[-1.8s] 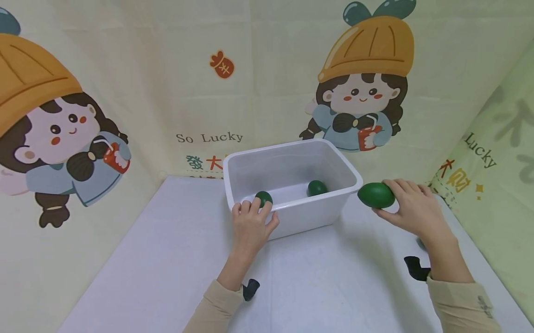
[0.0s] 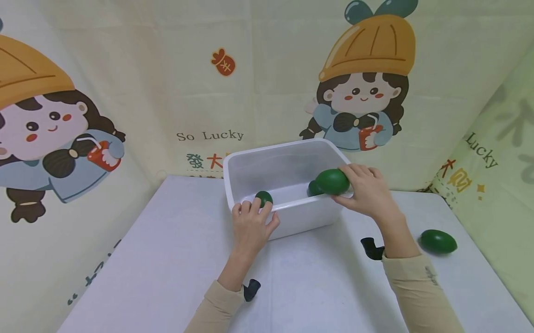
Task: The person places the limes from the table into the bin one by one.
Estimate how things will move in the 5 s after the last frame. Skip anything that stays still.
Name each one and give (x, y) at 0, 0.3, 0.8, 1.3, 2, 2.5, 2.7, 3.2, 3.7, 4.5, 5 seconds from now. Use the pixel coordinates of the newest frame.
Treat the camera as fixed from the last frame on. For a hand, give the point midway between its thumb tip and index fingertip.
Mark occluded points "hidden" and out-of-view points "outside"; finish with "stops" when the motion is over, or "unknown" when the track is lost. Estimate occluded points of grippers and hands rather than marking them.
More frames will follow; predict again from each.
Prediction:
green lime: (333, 182) (326, 181) (317, 178) (309, 176) (303, 176) (279, 201) stops
right hand: (338, 185) (331, 184) (322, 180) (313, 178) (306, 179) (303, 179) (305, 178) (311, 177) (325, 179) (346, 194) (365, 204)

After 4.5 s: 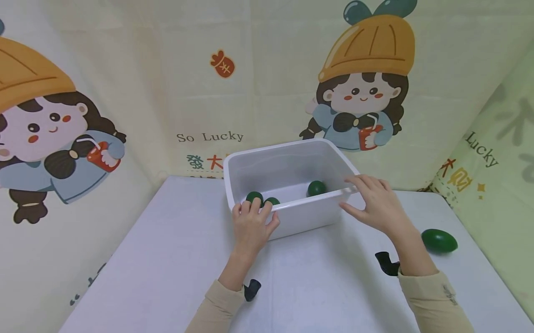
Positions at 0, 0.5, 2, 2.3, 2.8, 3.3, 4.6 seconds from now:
right hand: (346, 194) (365, 204) (414, 226) (421, 230) (432, 235) (440, 238) (444, 240)

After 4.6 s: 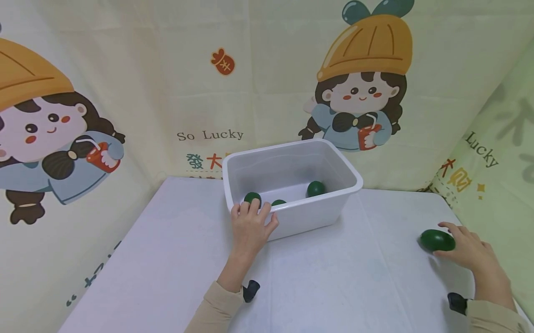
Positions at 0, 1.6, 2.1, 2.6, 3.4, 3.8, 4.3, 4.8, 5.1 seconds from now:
green lime: (437, 240) (436, 240) (435, 239) (436, 239) (435, 236) (434, 233) (431, 228) (426, 220) (421, 217)
right hand: (442, 240) (442, 244) (443, 244) (443, 245) (443, 241) (441, 238) (436, 232) (430, 224) (425, 222)

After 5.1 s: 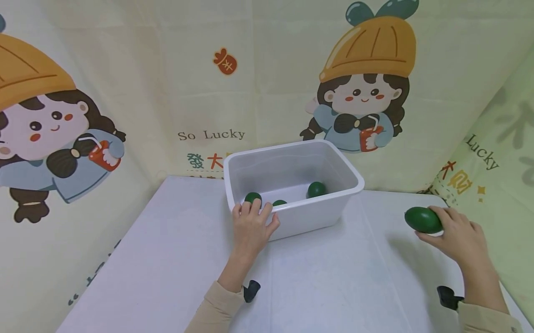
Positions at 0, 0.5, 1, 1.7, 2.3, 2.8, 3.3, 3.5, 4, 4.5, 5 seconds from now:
green lime: (424, 220) (416, 215) (407, 209) (395, 202) (383, 196) (371, 192) (361, 186) (355, 182) (334, 172) (319, 175) (305, 178)
right hand: (426, 224) (419, 218) (412, 213) (399, 206) (387, 200) (374, 195) (364, 189) (358, 186) (337, 175) (321, 177) (306, 179)

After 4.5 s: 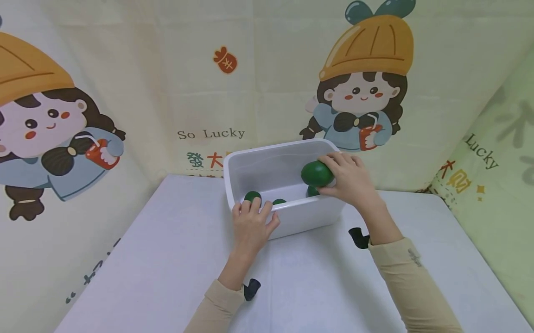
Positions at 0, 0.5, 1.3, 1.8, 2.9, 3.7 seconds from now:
green lime: (318, 174) (304, 177) (292, 179) (285, 181) hidden hidden
right hand: (320, 176) (305, 178) (292, 180) (286, 181) (293, 180) (322, 183)

